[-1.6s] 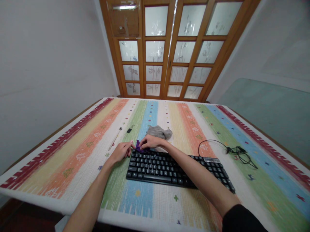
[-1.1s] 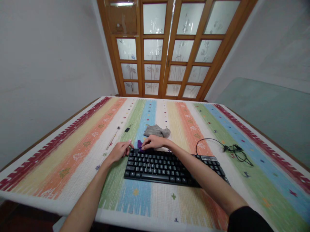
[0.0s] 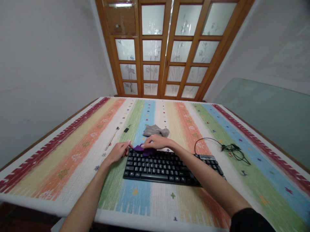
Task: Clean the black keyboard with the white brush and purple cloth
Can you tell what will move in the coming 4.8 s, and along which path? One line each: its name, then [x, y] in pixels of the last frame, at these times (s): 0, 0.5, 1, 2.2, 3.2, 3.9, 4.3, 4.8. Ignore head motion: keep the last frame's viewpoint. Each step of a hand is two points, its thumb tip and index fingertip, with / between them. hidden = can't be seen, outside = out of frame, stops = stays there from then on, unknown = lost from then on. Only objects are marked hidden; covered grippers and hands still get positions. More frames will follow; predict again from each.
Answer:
purple cloth: [144, 151] [143, 150] [148, 143] [151, 144] [156, 145] [155, 149] [160, 152] [161, 146]
right hand: [142, 147]/[145, 151] [144, 153]/[143, 150] [148, 143]/[145, 142] [150, 145]/[150, 145] [155, 146]/[155, 146] [156, 150]/[157, 150] [160, 155]/[160, 153] [161, 147]/[160, 148]

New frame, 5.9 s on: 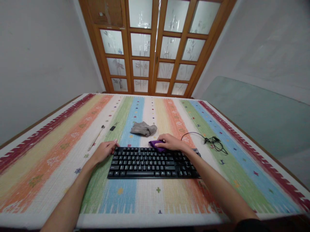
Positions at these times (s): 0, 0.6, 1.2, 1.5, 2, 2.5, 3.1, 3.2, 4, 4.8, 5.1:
purple cloth: [156, 146] [158, 142] [161, 147] [162, 145] [165, 147] [168, 145] [167, 144] [167, 144] [163, 145] [173, 145] [172, 147]
right hand: [155, 146]/[157, 147] [157, 143]/[159, 144] [160, 148]/[161, 149] [161, 146]/[162, 147] [164, 150]/[164, 149] [167, 148]/[167, 147] [166, 145]/[168, 147] [165, 144]/[167, 146] [160, 143]/[162, 147] [170, 144]/[171, 146] [171, 149]/[173, 149]

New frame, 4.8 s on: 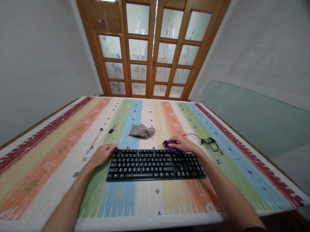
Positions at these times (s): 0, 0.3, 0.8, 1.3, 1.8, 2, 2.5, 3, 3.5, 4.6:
purple cloth: [171, 146] [171, 149] [176, 147] [176, 148] [177, 148] [173, 150] [176, 145] [178, 150] [173, 150] [112, 155]
right hand: [168, 146]/[169, 147] [169, 150]/[171, 150] [174, 147]/[174, 147] [175, 147]/[174, 148] [175, 148]/[176, 149] [172, 151]/[170, 150] [173, 145]/[175, 148] [177, 149]/[178, 150] [171, 150]/[172, 149] [112, 159]/[113, 156]

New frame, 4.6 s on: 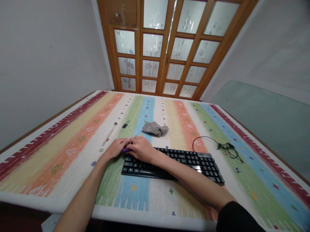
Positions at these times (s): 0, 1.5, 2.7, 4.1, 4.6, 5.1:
purple cloth: [127, 149] [143, 151] [163, 154] [187, 157] [198, 155] [190, 159]
left hand: [131, 139]/[130, 148] [134, 145]/[132, 148] stops
right hand: [127, 153]/[128, 150] [145, 153]/[145, 154] [170, 159]/[160, 156] [196, 163]/[184, 158] [204, 159]/[193, 152] [195, 167]/[187, 159]

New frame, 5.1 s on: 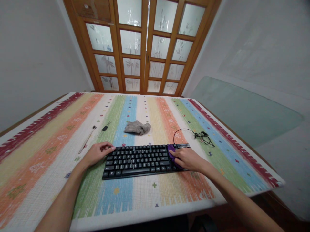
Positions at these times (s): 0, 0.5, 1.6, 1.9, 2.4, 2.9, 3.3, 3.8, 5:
purple cloth: [171, 152] [177, 151] [179, 154] [180, 157] [161, 153] [109, 158] [111, 159] [116, 158] [128, 158]
left hand: [116, 148]/[114, 150] [116, 148]/[114, 150] [116, 148]/[114, 150] [117, 148]/[114, 150] [116, 148]/[114, 151] [111, 141]/[113, 150] stops
right hand: [175, 158]/[169, 153] [178, 154]/[174, 153] [179, 155]/[175, 152] [180, 158]/[178, 157] [163, 155]/[157, 152] [114, 163]/[110, 160] [117, 162]/[116, 161] [121, 161]/[121, 160] [133, 162]/[133, 161]

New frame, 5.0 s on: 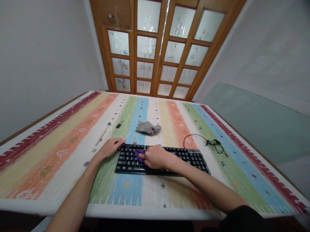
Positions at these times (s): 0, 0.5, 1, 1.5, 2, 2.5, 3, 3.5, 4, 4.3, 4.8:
purple cloth: [139, 155] [143, 157] [145, 157] [148, 157] [151, 158] [154, 158] [157, 159] [160, 159] [164, 159] [167, 159] [168, 158]
right hand: [144, 159]/[143, 159] [147, 161]/[145, 159] [149, 160]/[149, 160] [152, 160]/[152, 159] [155, 160]/[156, 161] [157, 160]/[155, 158] [161, 160]/[159, 158] [166, 162]/[162, 159] [170, 162]/[165, 160] [172, 164]/[167, 158] [175, 162]/[168, 157]

